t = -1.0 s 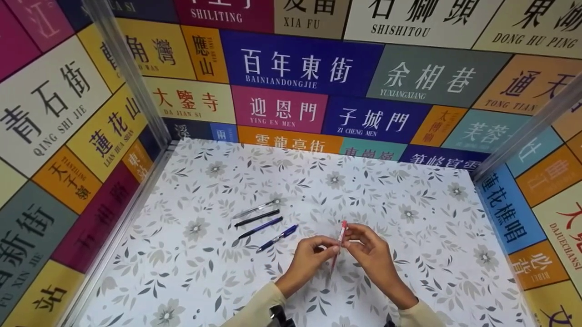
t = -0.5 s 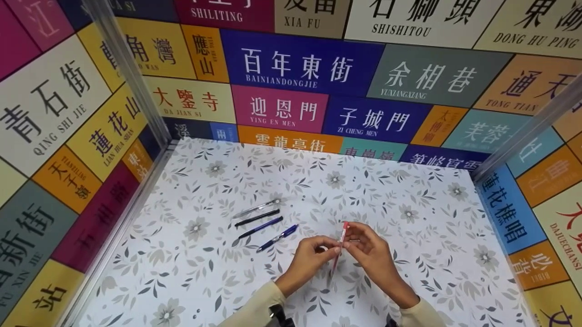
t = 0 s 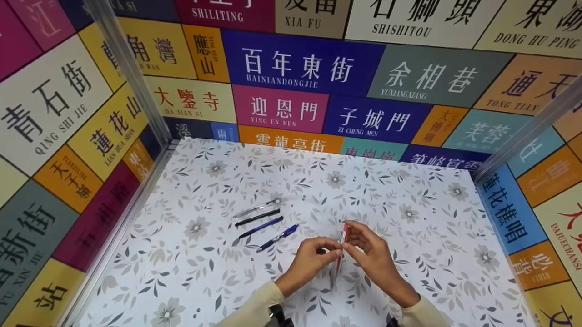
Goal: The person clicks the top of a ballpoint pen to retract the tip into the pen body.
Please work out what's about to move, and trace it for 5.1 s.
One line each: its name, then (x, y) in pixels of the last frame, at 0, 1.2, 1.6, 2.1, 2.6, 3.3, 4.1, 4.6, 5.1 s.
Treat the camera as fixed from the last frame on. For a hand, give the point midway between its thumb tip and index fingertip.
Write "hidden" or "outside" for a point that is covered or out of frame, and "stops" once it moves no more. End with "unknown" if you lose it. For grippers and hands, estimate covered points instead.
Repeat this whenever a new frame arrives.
red ballpoint pen: (341, 248) (343, 246) (343, 247) (343, 249) (343, 250) (342, 246) (329, 248) (315, 248) (311, 247)
left hand: (348, 245) (351, 244) (351, 244) (351, 244) (351, 245) (348, 244) (335, 247) (322, 248) (317, 246)
right hand: (349, 229) (351, 230) (350, 230) (350, 230) (349, 232) (351, 230) (359, 232) stops

